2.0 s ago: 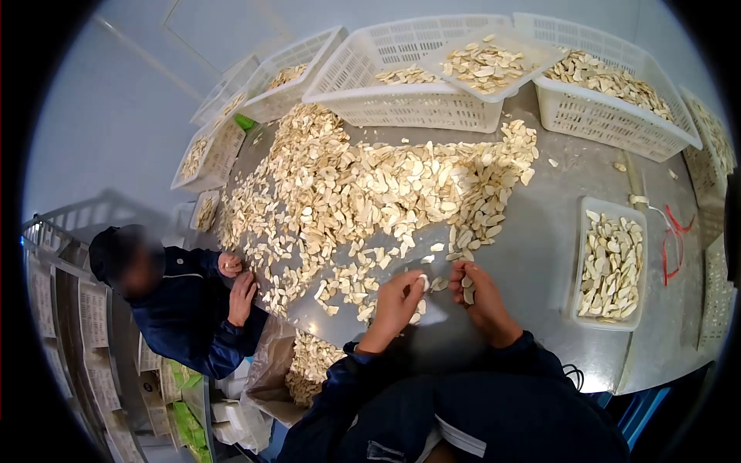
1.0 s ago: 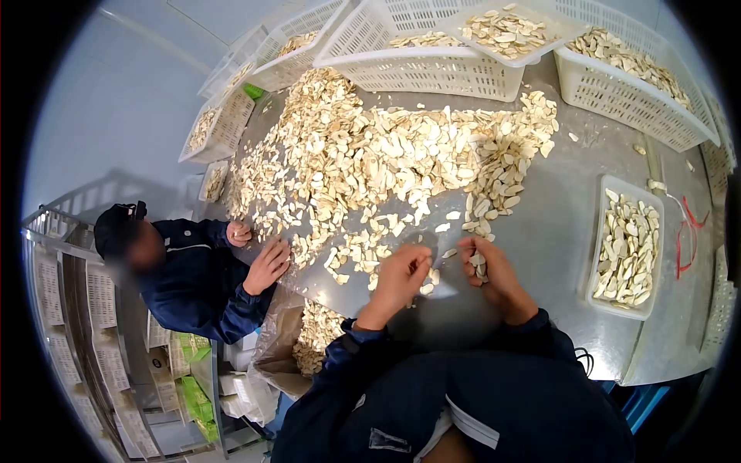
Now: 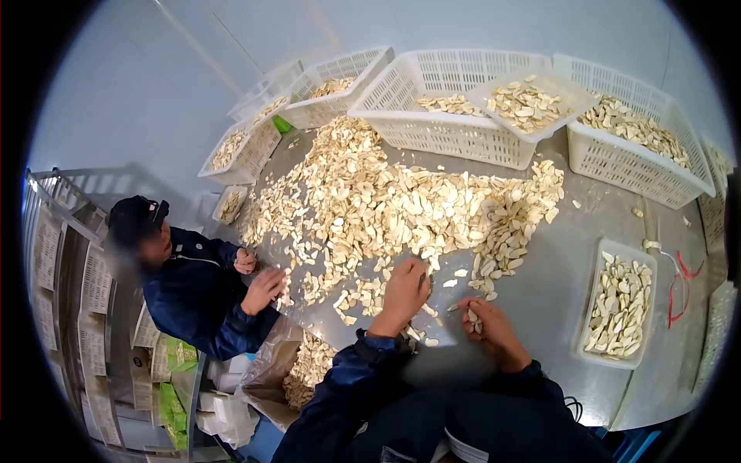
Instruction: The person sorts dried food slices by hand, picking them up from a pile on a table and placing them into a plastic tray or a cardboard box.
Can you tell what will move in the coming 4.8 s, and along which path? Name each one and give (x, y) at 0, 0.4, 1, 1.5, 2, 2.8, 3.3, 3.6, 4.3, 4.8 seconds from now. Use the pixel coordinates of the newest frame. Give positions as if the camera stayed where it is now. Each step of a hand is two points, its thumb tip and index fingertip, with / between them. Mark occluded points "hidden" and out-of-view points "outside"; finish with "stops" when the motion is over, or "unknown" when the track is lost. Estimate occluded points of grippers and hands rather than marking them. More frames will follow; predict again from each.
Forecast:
pale dried slice: hidden hidden (448, 276) (462, 307) (462, 310) (464, 306) (462, 306) (461, 303) (467, 313) hidden
left hand: (429, 280)/(426, 267) (429, 262)/(428, 253) (446, 284)/(445, 273) (460, 315)/(465, 304) (450, 316)/(454, 304) (438, 311)/(444, 299) (438, 332)/(437, 323) (440, 348)/(439, 336) (444, 303)/(446, 296) (454, 286)/(452, 277)

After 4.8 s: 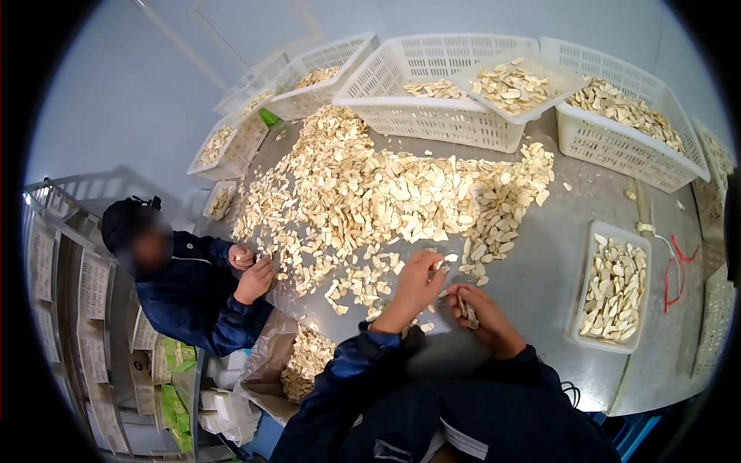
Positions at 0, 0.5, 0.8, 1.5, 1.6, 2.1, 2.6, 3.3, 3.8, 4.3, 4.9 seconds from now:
oval dried slice: hidden hidden hidden hidden hidden hidden hidden (437, 280) (436, 270) (452, 283) (457, 293)
small dried slice: (438, 264) (442, 266) (432, 250) hidden hidden hidden hidden hidden hidden hidden hidden
left hand: (443, 271)/(441, 262) (440, 269)/(440, 264) (432, 257)/(432, 245) (417, 231)/(412, 222) (415, 234)/(413, 226) (424, 247)/(427, 234) (429, 275)/(425, 266) (436, 290)/(436, 277) (439, 276)/(437, 266) (448, 288)/(447, 288) (452, 297)/(455, 290)

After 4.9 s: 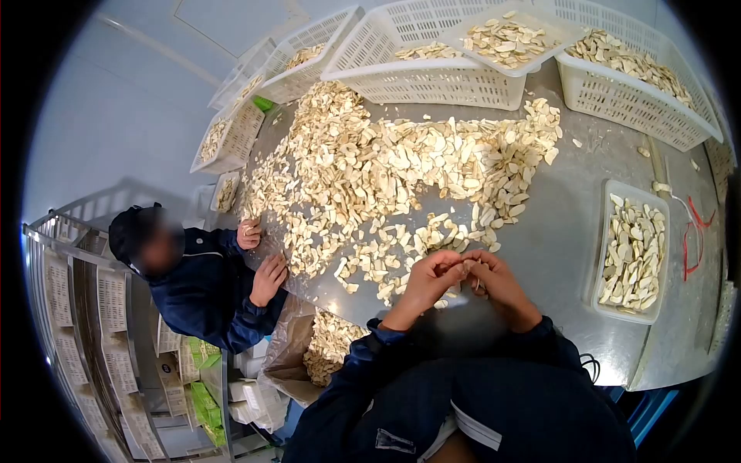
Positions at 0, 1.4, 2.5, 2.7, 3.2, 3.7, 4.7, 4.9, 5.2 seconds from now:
oval dried slice: (467, 264) (471, 266) (462, 258) (459, 260) (463, 257) (462, 258) (463, 257) (475, 254) (482, 256)
left hand: (461, 268)/(464, 260) (467, 272)/(471, 259) (457, 266)/(456, 264) (458, 264)/(457, 256) (458, 262)/(456, 249) (457, 263)/(457, 250) (459, 268)/(458, 261) (460, 279)/(456, 284) (435, 243)/(433, 233)
right hand: (469, 261)/(462, 261) (470, 258)/(465, 257) (470, 259)/(465, 258) (467, 264)/(463, 259) (465, 265)/(461, 258) (464, 270)/(460, 256) (467, 264)/(466, 261) (475, 258)/(473, 258) (481, 256)/(477, 255)

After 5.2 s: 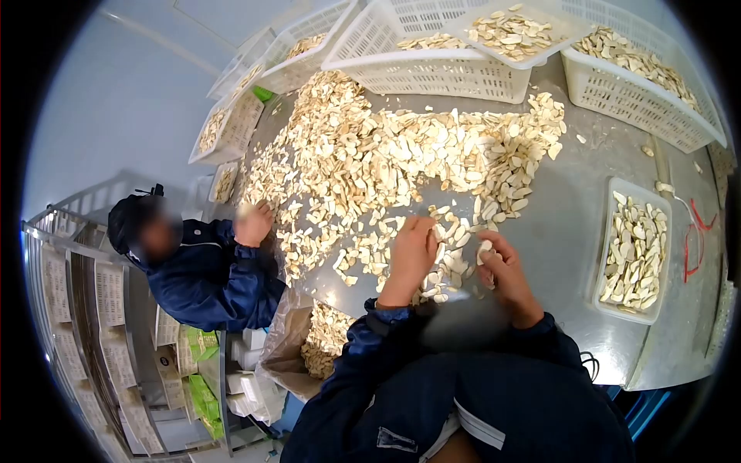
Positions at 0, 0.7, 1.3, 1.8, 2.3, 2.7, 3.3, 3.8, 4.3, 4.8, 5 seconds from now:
left hand: (436, 236)/(435, 226) (430, 237)/(428, 230) (407, 230)/(414, 233) (438, 263)/(435, 254) (440, 245)/(436, 235) (438, 245)/(436, 232) (438, 247)/(442, 230) (437, 255)/(439, 233) (429, 255)/(428, 247) (435, 264)/(436, 252) (425, 259)/(426, 257)

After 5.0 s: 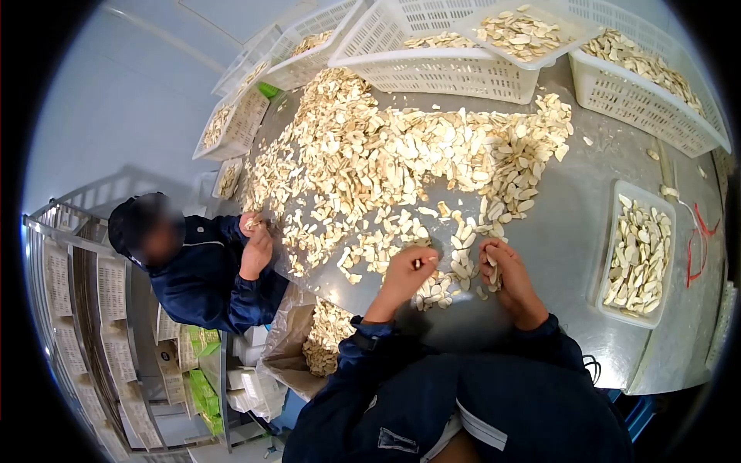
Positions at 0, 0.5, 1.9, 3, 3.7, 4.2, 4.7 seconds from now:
left hand: (430, 258)/(432, 257) (426, 247)/(420, 237) (456, 168)/(457, 161) (412, 272)/(411, 264) (474, 300)/(478, 291) (422, 260)/(419, 247) (383, 255)/(381, 248)

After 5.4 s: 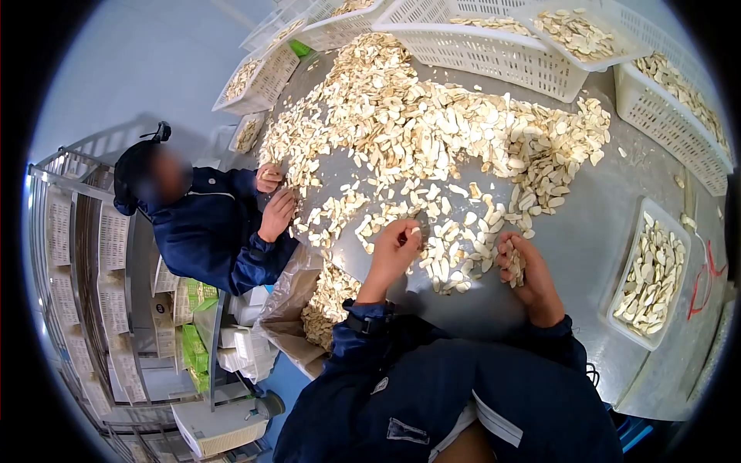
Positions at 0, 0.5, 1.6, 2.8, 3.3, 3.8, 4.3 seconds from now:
thin dried slice: hidden hidden (436, 234) (423, 261) (418, 253) hidden hidden
left hand: (417, 233)/(417, 229) (443, 237)/(434, 226) (432, 243)/(430, 230) (422, 267)/(417, 263) (421, 257)/(416, 271) (387, 240)/(377, 230) (388, 242)/(382, 236)

